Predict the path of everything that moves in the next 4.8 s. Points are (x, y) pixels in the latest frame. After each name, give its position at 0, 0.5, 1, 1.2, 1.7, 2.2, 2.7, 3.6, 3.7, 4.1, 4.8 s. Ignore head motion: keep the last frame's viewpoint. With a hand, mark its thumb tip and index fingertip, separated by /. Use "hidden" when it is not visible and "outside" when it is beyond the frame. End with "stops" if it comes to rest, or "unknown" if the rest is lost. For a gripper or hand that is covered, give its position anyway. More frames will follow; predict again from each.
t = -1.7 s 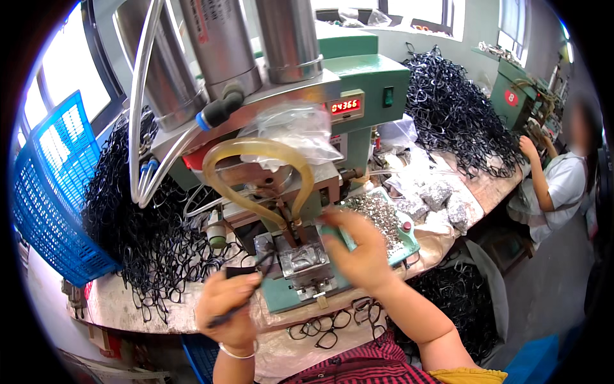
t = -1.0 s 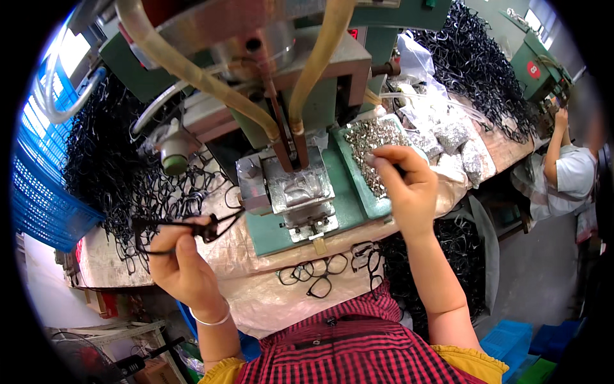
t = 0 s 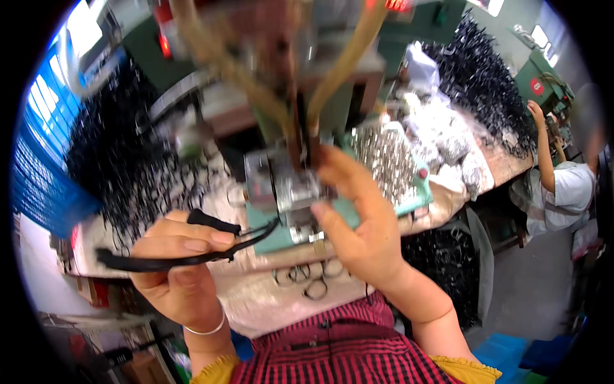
black eyeglass frame: (192, 255) (290, 283) (307, 264) (318, 274) (394, 219) (435, 232) (449, 233) (467, 234) (469, 231) (478, 221) (479, 219)
bunch of black eyeglass frames: (315, 276) (337, 268) (354, 262) (367, 257) (414, 250) (452, 251) (432, 274) hidden hidden hidden hidden
large gray sack of eyeglass frames: (444, 267) (444, 267) (444, 267) (444, 267) (444, 267) (444, 267) (439, 285) (464, 287) (458, 289) (470, 284) (465, 288)
left hand: (171, 255)/(181, 237) (278, 280)/(271, 283) (303, 264)/(298, 258) (317, 277)/(311, 276) (409, 199)/(408, 207) (438, 235)/(435, 228) (427, 220)/(427, 222) (464, 239)/(476, 214) (458, 237)/(467, 218) (480, 215)/(478, 213) (482, 214)/(479, 212)
right hand: (325, 209)/(332, 156) (310, 300)/(305, 294) (335, 293)/(334, 284) (353, 284)/(350, 270) (412, 276)/(417, 267) (451, 279)/(452, 273) (385, 270)/(387, 256) (445, 307)/(456, 300) (436, 314)/(454, 307) (444, 268)/(455, 262) (450, 265)/(454, 256)

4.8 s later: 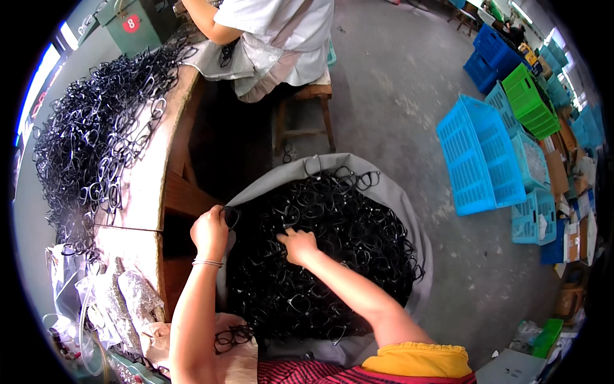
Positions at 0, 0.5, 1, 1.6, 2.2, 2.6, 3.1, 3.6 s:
black eyeglass frame: (228, 217) (220, 218) hidden hidden hidden (220, 228) (266, 306) hidden
large gray sack of eyeglass frames: (324, 257) (318, 265) (316, 259) (319, 258) (317, 260) (321, 264) (305, 266) (305, 266)
left hand: (221, 212)/(220, 212) (216, 211)/(213, 211) (215, 212)/(211, 210) (222, 224)/(204, 206) (215, 216)/(213, 219) (213, 224)/(211, 228) (259, 301)/(257, 305) outside
right hand: (289, 257)/(282, 244) (322, 221)/(340, 199) (370, 196)/(367, 200) (421, 164)/(415, 168) (288, 234)/(295, 214) (368, 260)/(368, 239) (380, 290)/(380, 279) (364, 321)/(348, 294)

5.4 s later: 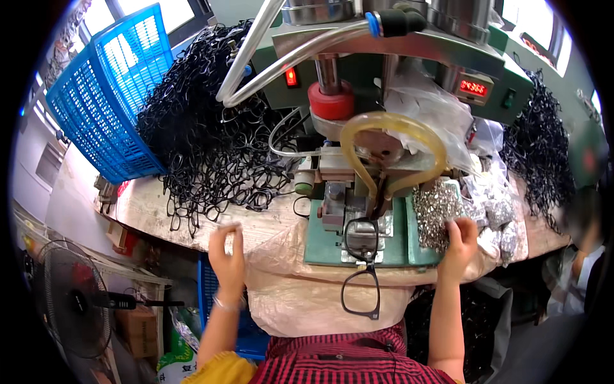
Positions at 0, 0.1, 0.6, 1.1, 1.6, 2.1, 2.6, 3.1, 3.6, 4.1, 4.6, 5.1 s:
black eyeglass frame: hidden hidden (260, 170) (269, 208) (298, 275) (356, 261) (354, 295) stops
black eyeglass frame: hidden hidden hidden hidden hidden hidden hidden (273, 183) (285, 213) (286, 280) (362, 267) (368, 266)
left hand: (245, 238)/(239, 232) (246, 207)/(247, 204) (262, 165)/(261, 169) (258, 201)/(261, 199) (332, 256)/(338, 257) (362, 272)/(371, 266) (245, 235)/(236, 225) (276, 184)/(279, 181) (285, 209)/(292, 201) (307, 256)/(316, 251) (358, 273)/(375, 266) (218, 211)/(217, 205)
right hand: (452, 224)/(454, 223) (433, 218)/(436, 214) (445, 260)/(449, 256) (382, 215)/(402, 189) (411, 233)/(419, 212) (459, 208)/(461, 206) (460, 220)/(461, 216) (451, 231)/(453, 226) (385, 215)/(400, 193) (389, 230)/(398, 202) (419, 221)/(422, 216) (451, 216)/(453, 212)

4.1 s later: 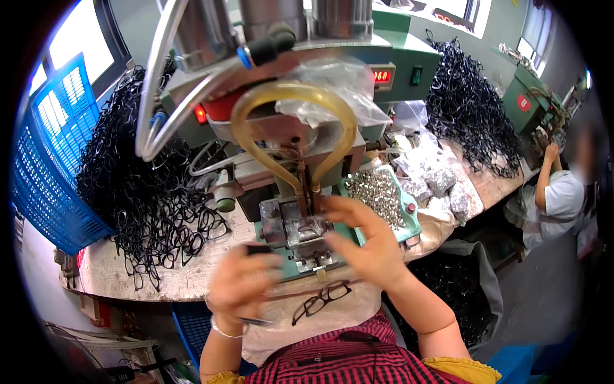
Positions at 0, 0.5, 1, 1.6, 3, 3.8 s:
black eyeglass frame: (251, 305) (319, 272) (324, 270) stops
black eyeglass frame: hidden hidden hidden (215, 231) (322, 264) (325, 266)
left hand: (261, 278)/(268, 271) (316, 280)/(328, 269) (171, 257)/(167, 252) (213, 236)/(218, 231) (314, 285)/(325, 272) (213, 243)/(211, 240)
right hand: (331, 232)/(333, 203) (362, 214)/(364, 208) (393, 199)/(394, 195) (402, 233)/(404, 227) (363, 210)/(362, 202) (385, 201)/(385, 198)

